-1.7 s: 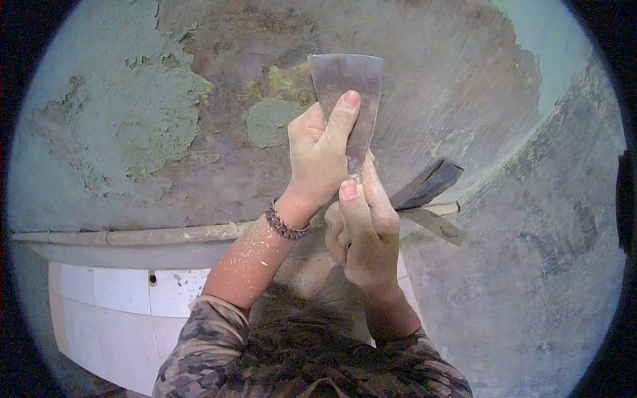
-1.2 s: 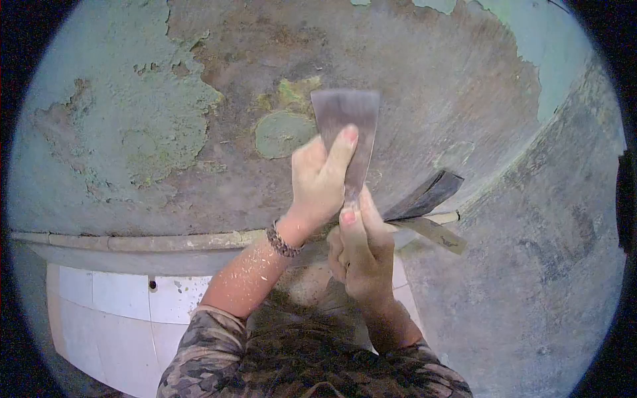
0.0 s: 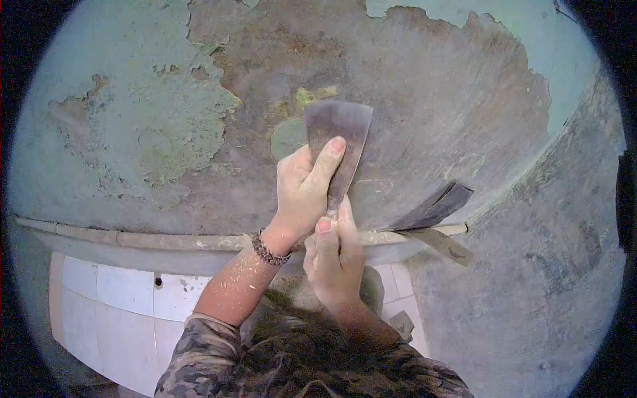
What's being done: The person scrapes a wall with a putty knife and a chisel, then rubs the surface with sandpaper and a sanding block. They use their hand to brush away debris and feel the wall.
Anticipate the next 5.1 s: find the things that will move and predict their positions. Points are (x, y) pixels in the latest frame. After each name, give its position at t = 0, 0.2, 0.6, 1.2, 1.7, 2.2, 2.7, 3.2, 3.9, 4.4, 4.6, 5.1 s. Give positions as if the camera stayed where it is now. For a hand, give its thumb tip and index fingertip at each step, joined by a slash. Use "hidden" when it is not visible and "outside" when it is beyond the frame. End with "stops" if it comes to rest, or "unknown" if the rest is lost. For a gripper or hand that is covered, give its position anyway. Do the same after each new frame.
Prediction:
putty knife with wooden handle: (335, 185) (335, 178) (332, 178) (342, 180) (358, 185) (366, 187) (361, 179) (346, 177) (311, 209) (364, 199) (361, 199) (357, 251)
left hand: (336, 139)/(342, 154) (337, 132)/(345, 148) (333, 132)/(341, 153) (344, 139)/(348, 160) (355, 133)/(362, 155) (362, 132)/(372, 151) (348, 122)/(365, 140) (337, 135)/(353, 143) (310, 161)/(320, 174) (368, 179)/(377, 191) (365, 178)/(371, 181) (349, 238)/(338, 247)
right hand: (324, 220)/(334, 192) (322, 214)/(334, 183) (317, 224)/(333, 194) (335, 229)/(336, 202) (356, 230)/(356, 192) (372, 223)/(381, 189) (363, 217)/(377, 186) (337, 235)/(343, 216) (314, 242)/(326, 207) (370, 229)/(370, 199) (373, 222)/(371, 190) (356, 279)/(359, 254)

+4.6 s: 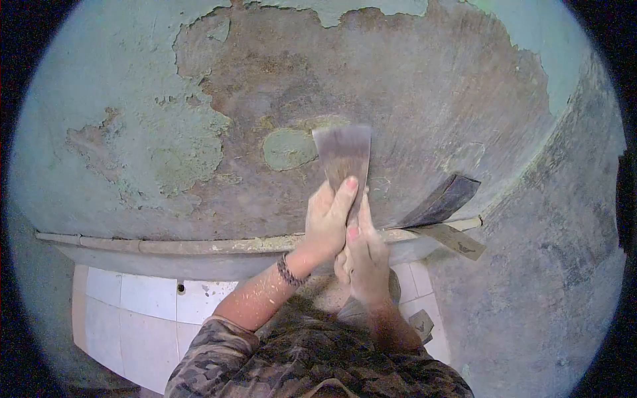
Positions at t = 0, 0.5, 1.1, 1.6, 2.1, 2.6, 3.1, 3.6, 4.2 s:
putty knife with wooden handle: (349, 197) (357, 249) (402, 258) (363, 248) (325, 204) (321, 216) (316, 218) (309, 205) (309, 208)
left hand: (350, 176)/(360, 179) (348, 236)/(340, 245) (352, 215)/(340, 180) (300, 210)/(295, 181) (313, 177)/(330, 182) (311, 185)/(323, 183) (304, 184)/(317, 189) (297, 179)/(311, 182) (297, 183)/(309, 196)
right hand: (358, 217)/(360, 188) (358, 275)/(361, 251) (398, 281)/(398, 263) (374, 272)/(369, 246) (335, 234)/(335, 203) (328, 239)/(329, 212) (323, 241)/(324, 214) (316, 233)/(318, 207) (313, 237)/(317, 213)

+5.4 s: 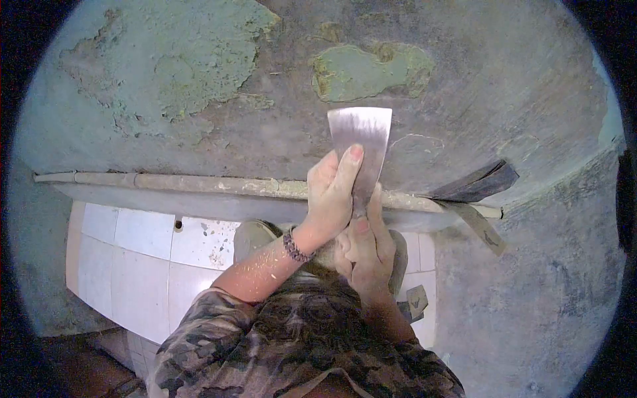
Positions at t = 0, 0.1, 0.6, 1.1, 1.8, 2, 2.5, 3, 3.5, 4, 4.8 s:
putty knife with wooden handle: (361, 189) (367, 182) (368, 167) (367, 168) (365, 162) (363, 174) (365, 170) (358, 176) (371, 174) (384, 185) (400, 148)
left hand: (353, 149)/(365, 160) (363, 141)/(376, 156) (362, 123)/(374, 142) (364, 112)/(375, 135) (359, 119)/(372, 137) (361, 122)/(371, 144) (359, 117)/(369, 143) (349, 133)/(366, 146) (365, 129)/(378, 150) (372, 139)/(383, 163) (381, 115)/(398, 138)
right hand: (365, 220)/(367, 188) (372, 213)/(378, 182) (372, 208)/(373, 179) (368, 200)/(367, 171) (356, 211)/(363, 187) (360, 198)/(359, 180) (349, 220)/(362, 190) (352, 223)/(365, 188) (353, 220)/(370, 189) (379, 223)/(388, 190) (431, 186)/(421, 139)

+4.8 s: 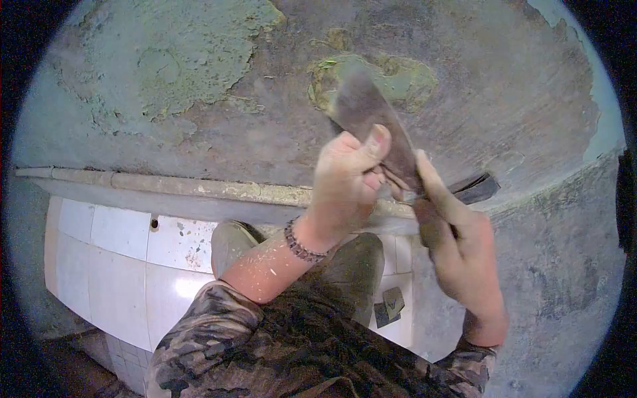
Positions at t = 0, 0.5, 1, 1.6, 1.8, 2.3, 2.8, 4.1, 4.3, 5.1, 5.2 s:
putty knife with wooden handle: (396, 165) (382, 159) (352, 166) (341, 167) (340, 178) (349, 184) (351, 183) (348, 181) (339, 196) (351, 182) (350, 187)
left hand: (379, 130)/(393, 154) (365, 115)/(385, 146) (348, 124)/(360, 134) (356, 120)/(362, 132) (356, 128)/(359, 137) (378, 129)/(372, 138) (380, 128)/(373, 142) (368, 137)/(364, 153) (360, 145)/(356, 152) (379, 131)/(375, 139) (381, 131)/(375, 137)
right hand: (424, 206)/(418, 158) (401, 202)/(403, 152) (342, 219)/(351, 193) (328, 218)/(329, 187) (336, 211)/(336, 178) (333, 211)/(339, 176) (324, 226)/(337, 194) (340, 219)/(347, 182) (335, 224)/(346, 186) (348, 218)/(350, 184) (349, 219)/(347, 183)

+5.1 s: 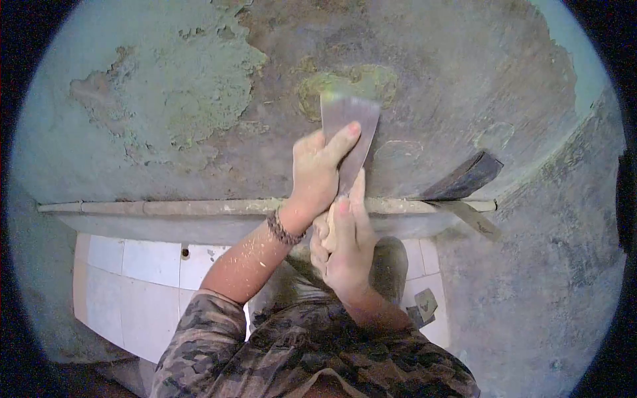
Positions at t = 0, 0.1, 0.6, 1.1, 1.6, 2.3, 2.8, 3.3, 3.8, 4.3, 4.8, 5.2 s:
putty knife with wooden handle: (345, 173) (346, 178) (350, 181) (356, 162) (354, 169) (355, 164) (345, 175) (349, 173) (340, 178) (318, 179) (309, 161) (297, 164)
left hand: (356, 127)/(360, 136) (359, 127)/(360, 135) (360, 135)/(356, 150) (366, 125)/(362, 136) (364, 122)/(365, 137) (366, 120)/(364, 132) (351, 125)/(355, 142) (356, 122)/(363, 134) (332, 185)/(338, 203) (315, 202)/(312, 201) (294, 200)/(292, 185) (287, 208)/(282, 191)
right hand: (346, 202)/(349, 178) (347, 203)/(347, 179) (348, 206)/(356, 179) (350, 199)/(348, 176) (353, 198)/(359, 170) (354, 193)/(360, 165) (346, 204)/(345, 178) (349, 195)/(352, 170) (341, 211)/(348, 186) (322, 168)/(303, 144) (301, 155)/(303, 120) (285, 155)/(291, 132)

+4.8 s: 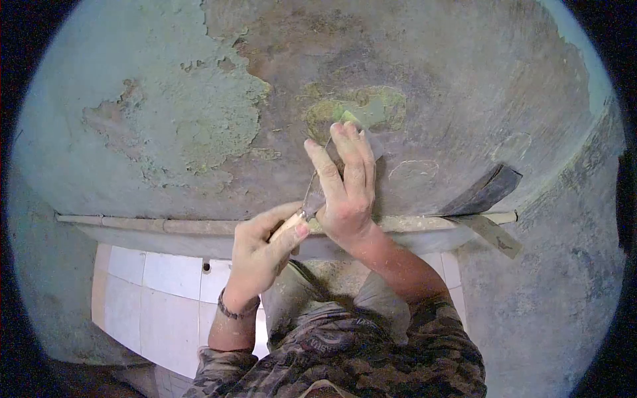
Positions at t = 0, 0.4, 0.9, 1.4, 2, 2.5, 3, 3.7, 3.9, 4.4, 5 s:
putty knife with wooden handle: (318, 189) (307, 192) (307, 193) (309, 195) (308, 188) (313, 199) (316, 204) (322, 199) (327, 192) (337, 185) (326, 190)
left hand: (304, 228)/(304, 212) (297, 237)/(293, 218) (299, 238)/(293, 218) (303, 238)/(297, 221) (302, 236)/(298, 220) (306, 238)/(300, 223) (312, 244)/(306, 230) (316, 236)/(311, 224) (315, 238)/(310, 225) (323, 229)/(317, 216) (316, 235)/(309, 219)
right hand: (311, 183)/(311, 149) (295, 183)/(300, 160) (300, 175)/(304, 159) (299, 178)/(302, 163) (292, 174)/(299, 157) (298, 179)/(302, 164) (309, 183)/(311, 170) (312, 173)/(317, 160) (313, 173)/(318, 160) (320, 168)/(326, 153) (314, 173)/(316, 161)

